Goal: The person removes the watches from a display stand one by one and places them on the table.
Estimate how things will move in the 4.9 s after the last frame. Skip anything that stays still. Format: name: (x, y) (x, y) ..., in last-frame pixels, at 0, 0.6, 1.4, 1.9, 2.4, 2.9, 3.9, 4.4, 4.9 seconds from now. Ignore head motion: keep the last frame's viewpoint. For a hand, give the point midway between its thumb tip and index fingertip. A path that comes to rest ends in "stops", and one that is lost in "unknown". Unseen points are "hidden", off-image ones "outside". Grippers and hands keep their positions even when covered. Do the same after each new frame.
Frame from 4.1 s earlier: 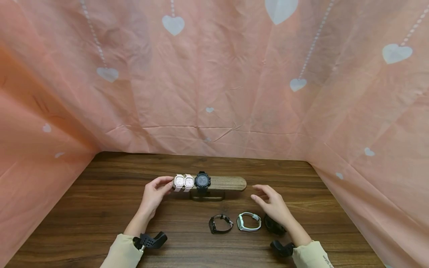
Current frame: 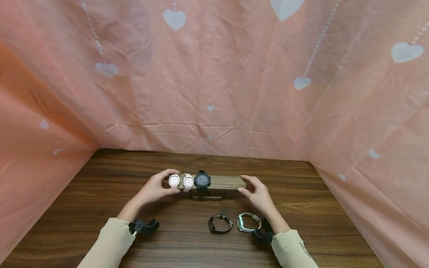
pale pink square-faced watch: (174, 182) (168, 182) (163, 190) (164, 197) (170, 203) (181, 209) (194, 221) (192, 225) (193, 228)
left hand: (184, 182) (178, 182) (172, 190) (173, 196) (180, 202) (190, 208) (201, 219) (196, 221) (194, 225)

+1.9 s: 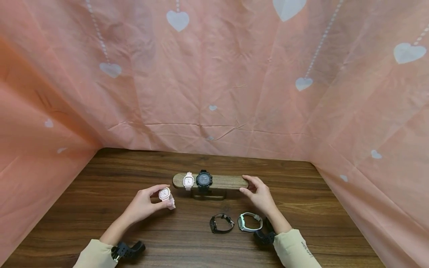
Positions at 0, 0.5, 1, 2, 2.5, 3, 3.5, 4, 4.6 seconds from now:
pale pink square-faced watch: (166, 196) (172, 201) (183, 208) (195, 220) (194, 224) (195, 227) stops
left hand: (175, 195) (182, 201) (192, 207) (203, 218) (198, 220) (196, 224) (193, 220) (191, 204) (189, 186)

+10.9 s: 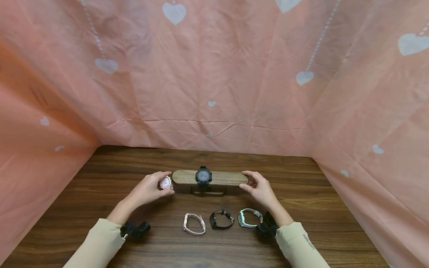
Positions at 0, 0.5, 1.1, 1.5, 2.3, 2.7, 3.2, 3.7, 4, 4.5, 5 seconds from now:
pale pink square-faced watch: (166, 183) (166, 186) (166, 191) (166, 194) (169, 199) (170, 204) (170, 211) (165, 214) (161, 216) (162, 219) (164, 220)
left hand: (177, 183) (176, 184) (176, 191) (176, 192) (180, 198) (180, 203) (178, 210) (172, 213) (167, 215) stops

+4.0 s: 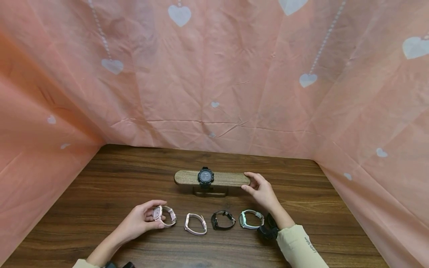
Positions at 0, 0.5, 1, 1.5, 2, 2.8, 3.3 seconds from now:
left hand: (169, 214) (167, 216) (168, 217) (168, 209) (176, 197) (191, 186) (199, 183)

